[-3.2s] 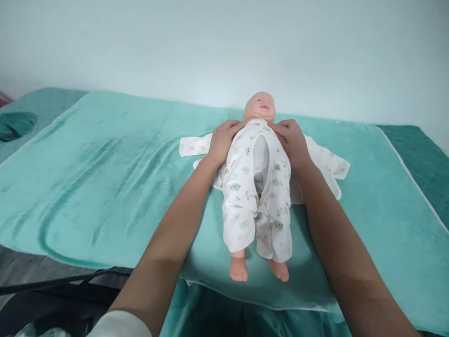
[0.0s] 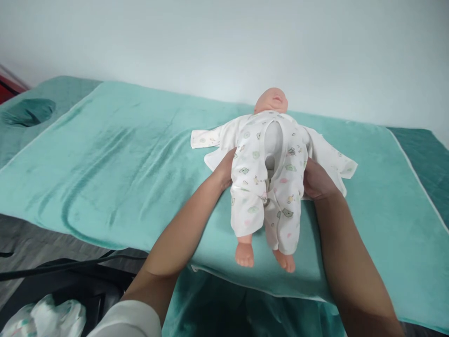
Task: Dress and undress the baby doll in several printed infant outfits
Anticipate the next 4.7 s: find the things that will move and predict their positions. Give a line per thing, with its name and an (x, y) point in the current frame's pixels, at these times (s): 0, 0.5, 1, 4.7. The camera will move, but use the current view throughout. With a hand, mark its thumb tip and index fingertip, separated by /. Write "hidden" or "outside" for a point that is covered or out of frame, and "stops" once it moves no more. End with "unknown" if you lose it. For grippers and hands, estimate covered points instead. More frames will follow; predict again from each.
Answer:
white printed baby pants: (269, 180) (270, 179) (272, 179) (265, 189)

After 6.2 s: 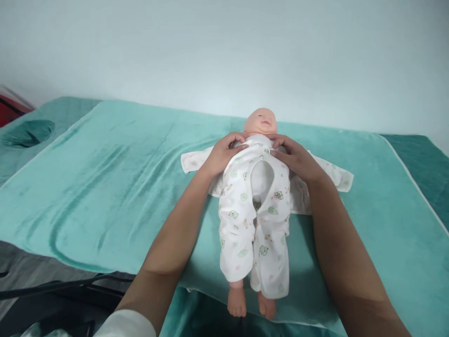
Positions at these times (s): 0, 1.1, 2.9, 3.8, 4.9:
baby doll: (259, 174) (259, 174) (267, 167) (264, 171) (264, 171)
white printed baby pants: (256, 212) (258, 208) (262, 195) (257, 210) (259, 228)
left hand: (248, 146)/(243, 146) (241, 141)/(246, 139) (247, 193)/(244, 189) (215, 216)/(225, 214) (224, 275)/(226, 277)
right hand: (270, 152)/(274, 151) (275, 143)/(272, 142) unknown

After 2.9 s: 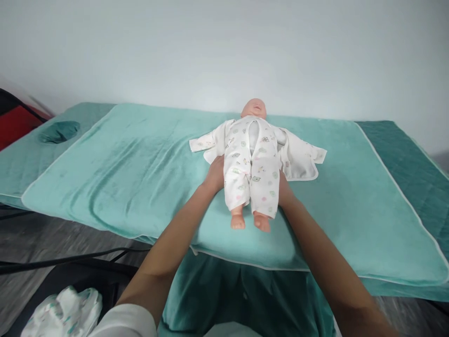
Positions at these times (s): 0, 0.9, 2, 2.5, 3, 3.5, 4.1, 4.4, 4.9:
white printed baby pants: (252, 167) (245, 170) (245, 176) (246, 180) stops
left hand: (240, 166)/(238, 165) (216, 182)/(223, 180) (223, 218)/(224, 218) (222, 229)/(225, 226) (251, 222)/(257, 213) (253, 230)/(258, 230) (220, 187)/(225, 178) (230, 181)/(237, 177) (238, 179)/(240, 175)

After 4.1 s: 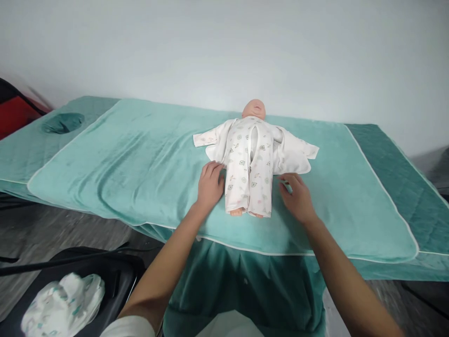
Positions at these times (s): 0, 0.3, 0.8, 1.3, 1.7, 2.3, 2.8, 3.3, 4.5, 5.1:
left hand: (223, 177)/(228, 168) (232, 172)/(238, 169) (239, 170)/(240, 167) (225, 169)/(228, 171) (213, 155)/(209, 153) (213, 155)/(210, 160) (245, 151)/(244, 156) (242, 119)/(248, 119) (248, 114)/(250, 116) (248, 115)/(249, 115)
right hand: (280, 185)/(276, 181) (269, 176)/(265, 174) (265, 178)/(265, 178) (282, 171)/(278, 171) (302, 162)/(308, 163) (265, 157)/(264, 159) (261, 119)/(260, 123) (259, 123)/(256, 122) (254, 112)/(256, 111) (252, 118)/(252, 115)

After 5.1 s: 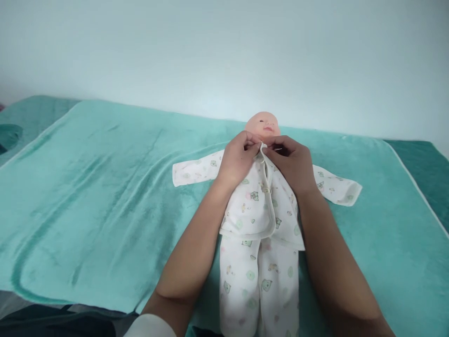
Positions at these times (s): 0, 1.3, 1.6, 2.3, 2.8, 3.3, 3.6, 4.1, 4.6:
left hand: (258, 144)/(261, 145) (259, 150)/(262, 142) (260, 150)/(263, 142) (253, 152)/(263, 143) (253, 171)/(258, 166) (260, 161)/(265, 164) (266, 166)/(264, 168) (263, 171)/(261, 170) (266, 164)/(264, 166)
right hand: (265, 150)/(264, 144) (266, 156)/(265, 148) (267, 156)/(265, 148) (268, 155)/(265, 146) (270, 182)/(269, 170) (258, 178)/(267, 175) (269, 173)/(270, 175) (273, 173)/(271, 168) (274, 174)/(272, 165)

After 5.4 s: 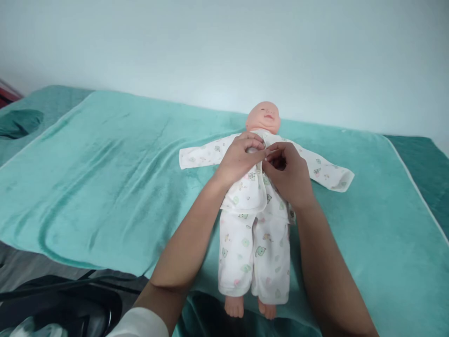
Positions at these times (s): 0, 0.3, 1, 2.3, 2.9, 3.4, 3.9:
left hand: (269, 151)/(265, 155) (261, 152)/(262, 147) (256, 154)/(263, 153) (255, 178)/(253, 178) (262, 172)/(256, 173) (270, 173)/(266, 175) (270, 171)/(266, 171)
right hand: (265, 163)/(267, 152) (262, 165)/(265, 152) (262, 164)/(266, 154) (260, 183)/(264, 184) (270, 178)/(271, 180) (283, 173)/(283, 178) (288, 166)/(287, 169)

